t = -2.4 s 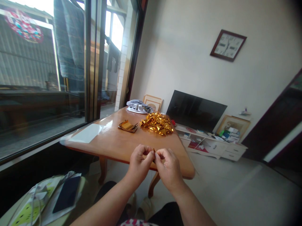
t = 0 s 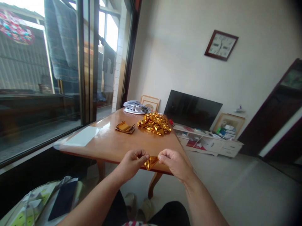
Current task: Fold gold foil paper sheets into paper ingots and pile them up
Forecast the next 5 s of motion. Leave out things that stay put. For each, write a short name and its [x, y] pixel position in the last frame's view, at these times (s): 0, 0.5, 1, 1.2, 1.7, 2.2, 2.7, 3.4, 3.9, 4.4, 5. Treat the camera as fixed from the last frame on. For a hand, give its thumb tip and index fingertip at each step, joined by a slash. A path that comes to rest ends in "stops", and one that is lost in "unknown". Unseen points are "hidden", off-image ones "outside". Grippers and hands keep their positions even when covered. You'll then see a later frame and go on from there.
folded gold foil paper: [151, 162] [151, 158] [155, 153] [156, 153] [155, 152] [155, 158] [156, 161] [161, 157] [160, 152] [161, 142] [156, 136]
left hand: [150, 157]/[149, 162] [154, 153]/[153, 157] [155, 153]/[154, 154] [155, 154]/[155, 154] [155, 154]/[155, 155] [155, 154]/[156, 158] [158, 155]/[157, 159] [156, 156]/[156, 162] [155, 155]/[157, 154] [152, 142]/[153, 140] [155, 134]/[154, 138]
right hand: [160, 157]/[160, 161] [164, 149]/[162, 152] [160, 151]/[158, 150] [160, 151]/[158, 150] [159, 151]/[159, 152] [164, 148]/[163, 152] [160, 151]/[159, 153] [167, 147]/[167, 151] [168, 145]/[167, 149] [168, 137]/[169, 140] [162, 131]/[162, 134]

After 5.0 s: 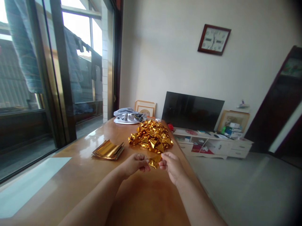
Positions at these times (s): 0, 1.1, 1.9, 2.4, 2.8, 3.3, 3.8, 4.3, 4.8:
folded gold foil paper: [154, 163] [150, 155] [149, 153] [147, 152] [147, 152] [147, 153] [148, 152] [146, 153] [146, 154]
left hand: [151, 161]/[150, 167] [146, 158]/[148, 157] [144, 155]/[147, 153] [144, 155]/[145, 151] [144, 155]/[146, 150] [144, 157]/[147, 151] [144, 155]/[147, 151] [143, 155]/[146, 153] [142, 155]/[145, 153]
right hand: [161, 153]/[163, 157] [156, 154]/[156, 154] [154, 157]/[152, 154] [153, 156]/[151, 152] [153, 157]/[151, 150] [152, 157]/[151, 150] [154, 156]/[152, 152] [153, 157]/[150, 154] [154, 157]/[151, 157]

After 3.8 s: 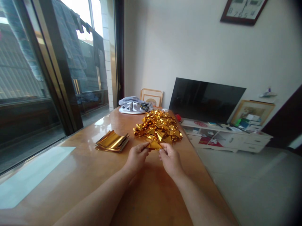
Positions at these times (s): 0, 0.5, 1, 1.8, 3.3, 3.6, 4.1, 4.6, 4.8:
folded gold foil paper: [154, 146] [152, 147] [152, 147] [151, 149] [153, 151] [153, 153] [156, 157] stops
left hand: [150, 149]/[153, 144] [149, 149]/[151, 146] [148, 149]/[151, 147] [147, 151]/[151, 151] [153, 157]/[153, 145] [152, 157]/[152, 148] [156, 160]/[154, 150] [151, 154]/[151, 158] [152, 151]/[151, 157]
right hand: [160, 150]/[159, 145] [160, 151]/[156, 147] [160, 151]/[158, 151] [160, 152]/[157, 153] [161, 151]/[160, 155] stops

